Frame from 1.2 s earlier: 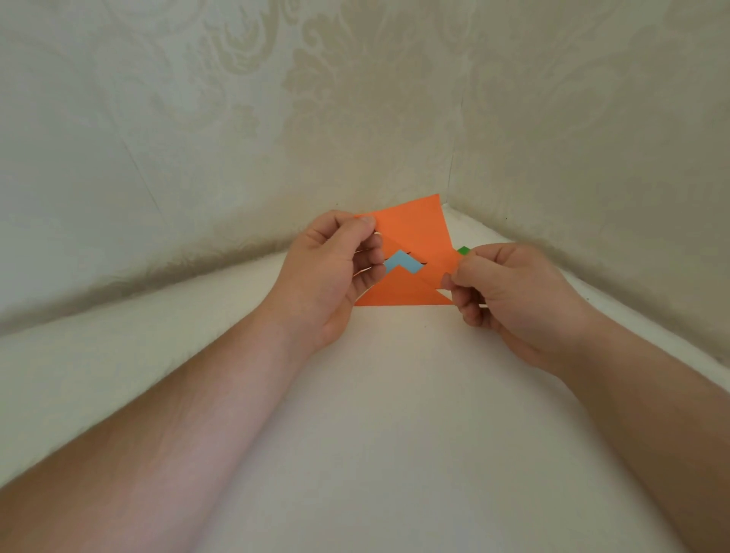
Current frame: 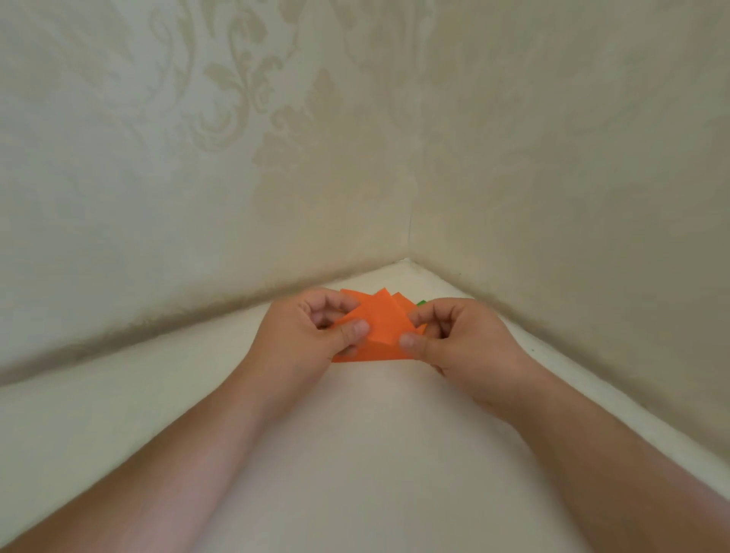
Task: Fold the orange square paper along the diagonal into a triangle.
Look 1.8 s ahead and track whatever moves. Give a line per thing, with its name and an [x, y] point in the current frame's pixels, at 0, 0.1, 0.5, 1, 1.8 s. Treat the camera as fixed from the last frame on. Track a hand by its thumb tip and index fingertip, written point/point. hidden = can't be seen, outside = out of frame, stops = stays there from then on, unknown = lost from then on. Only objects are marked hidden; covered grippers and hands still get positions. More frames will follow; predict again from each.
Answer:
orange paper folded into a triangle: [382, 320] [385, 320] [470, 266] [392, 332] [454, 352]
left hand: [364, 327]/[358, 311] [361, 328]/[358, 312] [322, 309]/[325, 300] [399, 350]/[388, 311] [393, 394]/[403, 381]
right hand: [398, 341]/[404, 334] [403, 338]/[411, 330] [479, 291]/[478, 301] [416, 346]/[419, 325] [474, 361]/[465, 342]

